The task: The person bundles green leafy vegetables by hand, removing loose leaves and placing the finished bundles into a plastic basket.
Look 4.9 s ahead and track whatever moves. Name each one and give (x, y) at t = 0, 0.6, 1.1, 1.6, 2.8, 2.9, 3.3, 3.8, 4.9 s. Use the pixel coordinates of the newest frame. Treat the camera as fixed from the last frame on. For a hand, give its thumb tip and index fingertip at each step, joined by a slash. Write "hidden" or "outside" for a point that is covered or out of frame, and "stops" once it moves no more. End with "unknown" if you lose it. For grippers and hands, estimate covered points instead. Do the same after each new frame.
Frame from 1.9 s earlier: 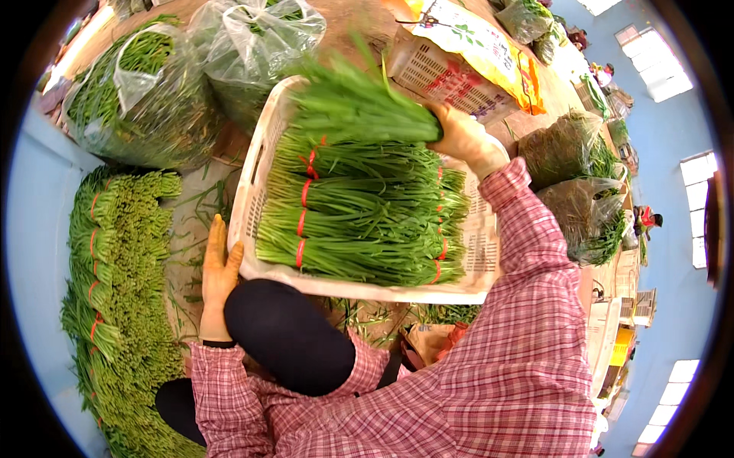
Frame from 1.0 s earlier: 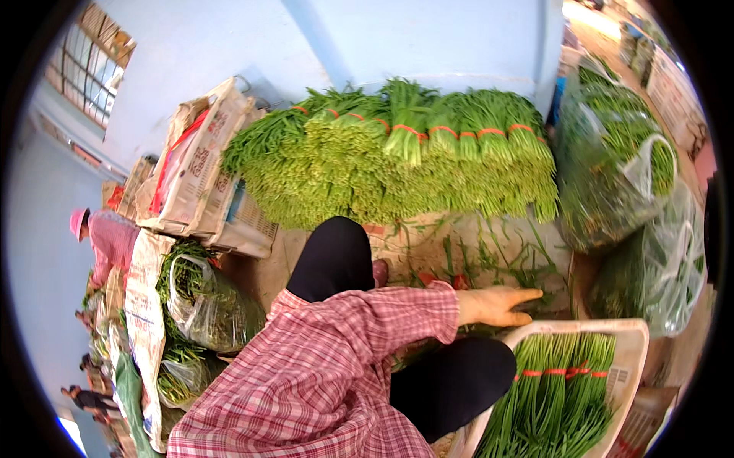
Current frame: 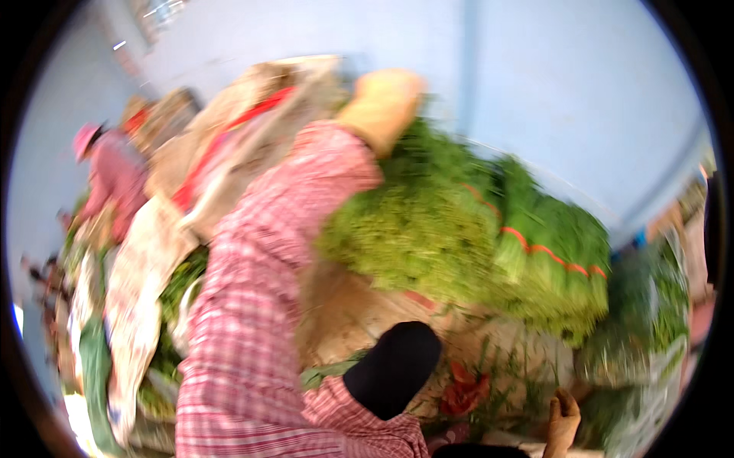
bundle of green chives with red tie: (411, 149) (473, 442) (510, 441) (489, 359) (494, 392) (480, 384) (487, 377) (508, 385) (524, 384)
left hand: (403, 103)/(405, 102) (544, 355)/(556, 345) (480, 426)/(475, 429) (473, 340)/(472, 317) (493, 393)/(471, 377) (473, 372)/(483, 366) (480, 357)/(478, 341) (479, 352)/(474, 326) (468, 333)/(494, 347)
right hand: (552, 400)/(561, 386) (527, 343)/(517, 322) (472, 417)/(525, 370) (531, 436)/(556, 398) (516, 394)/(522, 381) (494, 386)/(509, 370) (470, 393)/(523, 369) (507, 385)/(512, 372) (511, 392)/(546, 371)

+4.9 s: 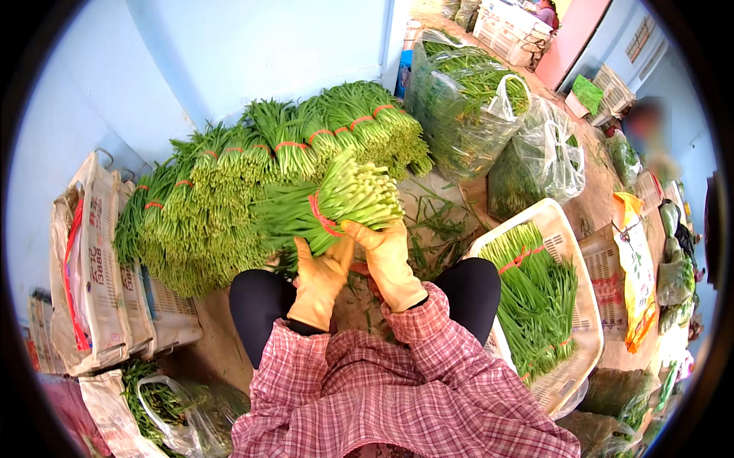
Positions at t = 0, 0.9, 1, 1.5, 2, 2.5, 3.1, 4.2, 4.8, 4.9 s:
bundle of green chives with red tie: (321, 208) (372, 265) (374, 268) (376, 261) (376, 275) (381, 229) (551, 317) (556, 310) (545, 306) (540, 300)
left hand: (300, 234)/(331, 223) (348, 201)/(351, 193) (355, 205)/(357, 199) (374, 250)/(365, 217) (374, 251)/(382, 233) (367, 189)/(353, 159) (422, 225)/(428, 207) (500, 246)/(513, 235) (463, 244)/(470, 228) (432, 229)/(436, 213)
right hand: (344, 227)/(360, 191) (366, 245)/(376, 221) (367, 249)/(375, 225) (386, 228)/(401, 194) (407, 198)/(402, 196) (379, 213)/(391, 173) (572, 343)/(575, 337) (562, 295)/(564, 299) (560, 294)/(561, 293) (565, 274)/(563, 274)

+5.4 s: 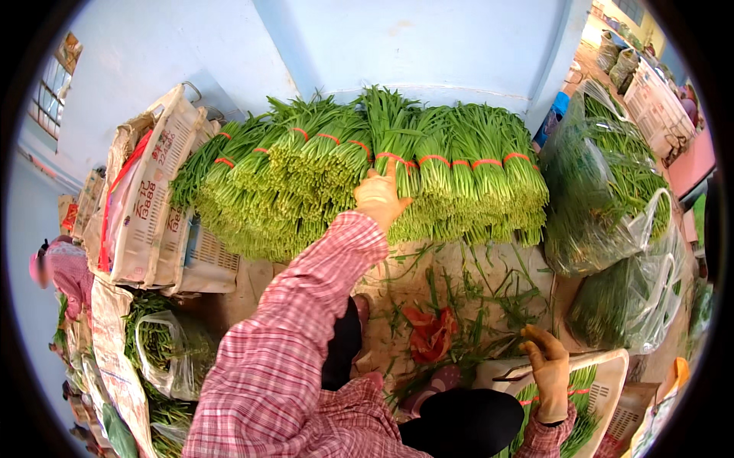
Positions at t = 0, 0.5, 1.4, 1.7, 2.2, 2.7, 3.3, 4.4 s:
bundle of green chives with red tie: (392, 140) (401, 178) (427, 280) (439, 288) (454, 306) (466, 293) (447, 287) (452, 298)
left hand: (405, 197)/(381, 156) (382, 230)/(367, 198) (435, 306)/(433, 286) (443, 316)/(442, 295) (448, 324)/(437, 299) (452, 314)/(454, 280) (436, 291)/(435, 279) (432, 291)/(434, 282)
right hand: (529, 346)/(533, 329) (466, 264)/(464, 265) (438, 270)/(446, 249) (453, 253)/(463, 251) (431, 261)/(442, 259) (439, 324)/(472, 300) (460, 295)/(466, 284) (472, 297)/(470, 293)

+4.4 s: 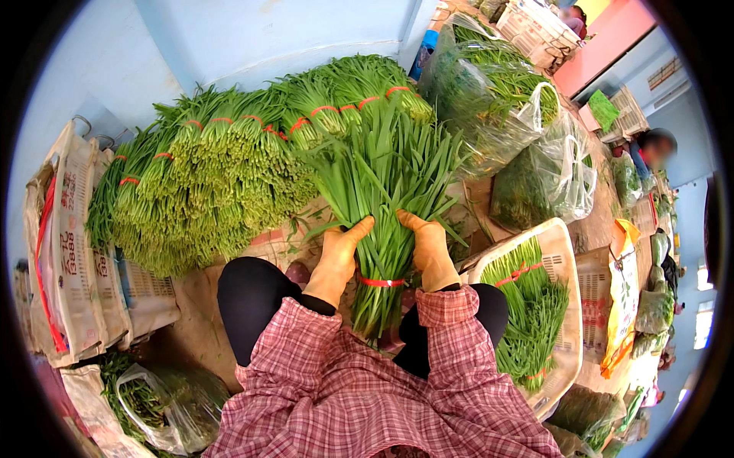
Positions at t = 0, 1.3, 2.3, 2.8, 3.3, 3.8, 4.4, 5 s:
bundle of green chives with red tie: (384, 218) (380, 219) (398, 230) (401, 231) (399, 228) (390, 239) (374, 213) (375, 220)
left hand: (365, 217)/(362, 211) (370, 225)/(368, 220) (383, 240)/(379, 229) (388, 238)/(383, 227) (384, 230)/(384, 221) (385, 232)/(382, 224) (367, 211)/(362, 203) (322, 214)/(305, 206)
right hand: (402, 209)/(398, 210) (401, 213)/(398, 201) (415, 145)/(407, 138) (386, 179)/(389, 172) (427, 155)/(417, 150) (401, 191)/(396, 176) (385, 251)/(413, 217) (386, 243)/(386, 227)

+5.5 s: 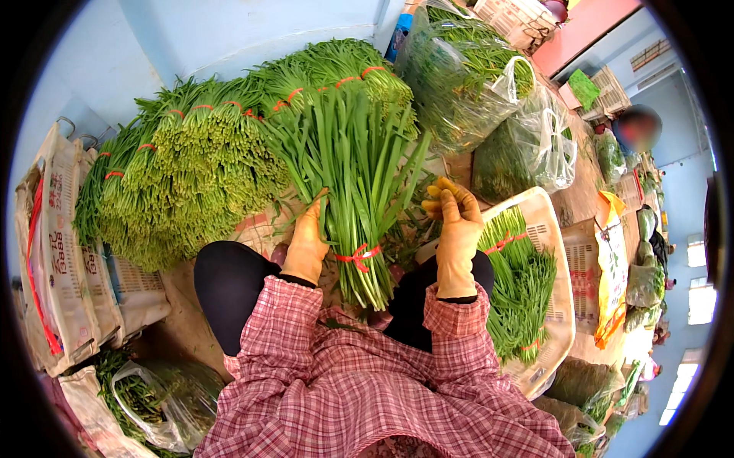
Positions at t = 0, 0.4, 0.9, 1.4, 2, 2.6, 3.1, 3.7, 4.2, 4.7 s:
bundle of green chives with red tie: (353, 195) (346, 192) (334, 196) (331, 192) (334, 191) (358, 180) (339, 185) stops
single green chive leaf: (409, 181) (398, 185) (423, 205) hidden hidden hidden hidden hidden hidden hidden
left hand: (321, 193)/(328, 188) (313, 188)/(322, 185) (299, 188)/(310, 182) (296, 187)/(310, 178) (302, 187)/(315, 179) (329, 188)/(330, 182) (301, 185)/(314, 177) (311, 189)/(316, 183) (299, 186)/(316, 181) (309, 188)/(321, 184)
right hand: (444, 191)/(441, 182) (395, 194)/(399, 191) (430, 204)/(422, 203) (376, 211)/(377, 193) (375, 209)/(377, 195) (392, 168)/(399, 167) (384, 206)/(387, 194) (441, 164)/(446, 151) (380, 202)/(381, 197) (426, 159)/(430, 158)

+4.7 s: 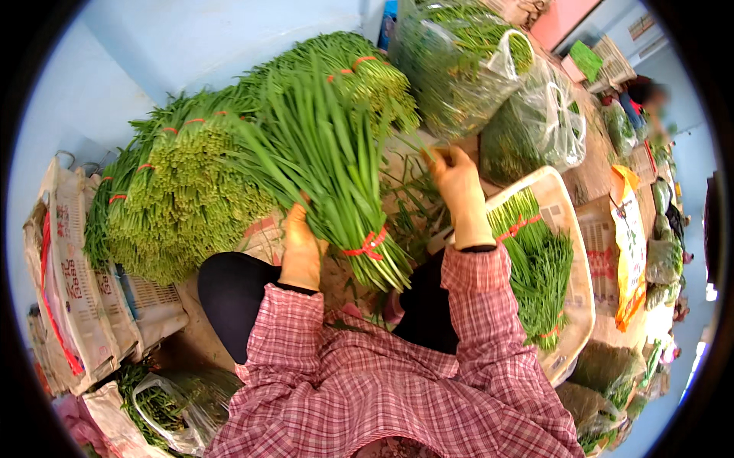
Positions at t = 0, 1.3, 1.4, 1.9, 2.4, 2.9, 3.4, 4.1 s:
bundle of green chives with red tie: (336, 183) (373, 197) (380, 212) (362, 242) (375, 229) (360, 236) stops
left hand: (305, 192)/(318, 185) (334, 232)/(296, 162) (362, 245)/(359, 177) (365, 215)/(350, 177) (371, 233)/(352, 163) (375, 216)/(362, 177) (374, 211)/(364, 175) (369, 210)/(355, 173)
right hand: (420, 150)/(426, 148) (403, 180)/(372, 203) (406, 179)/(373, 204) (373, 198)/(381, 143) (419, 168)/(397, 142) (395, 180)/(401, 141) (396, 197)/(399, 172) (568, 131)/(568, 128)

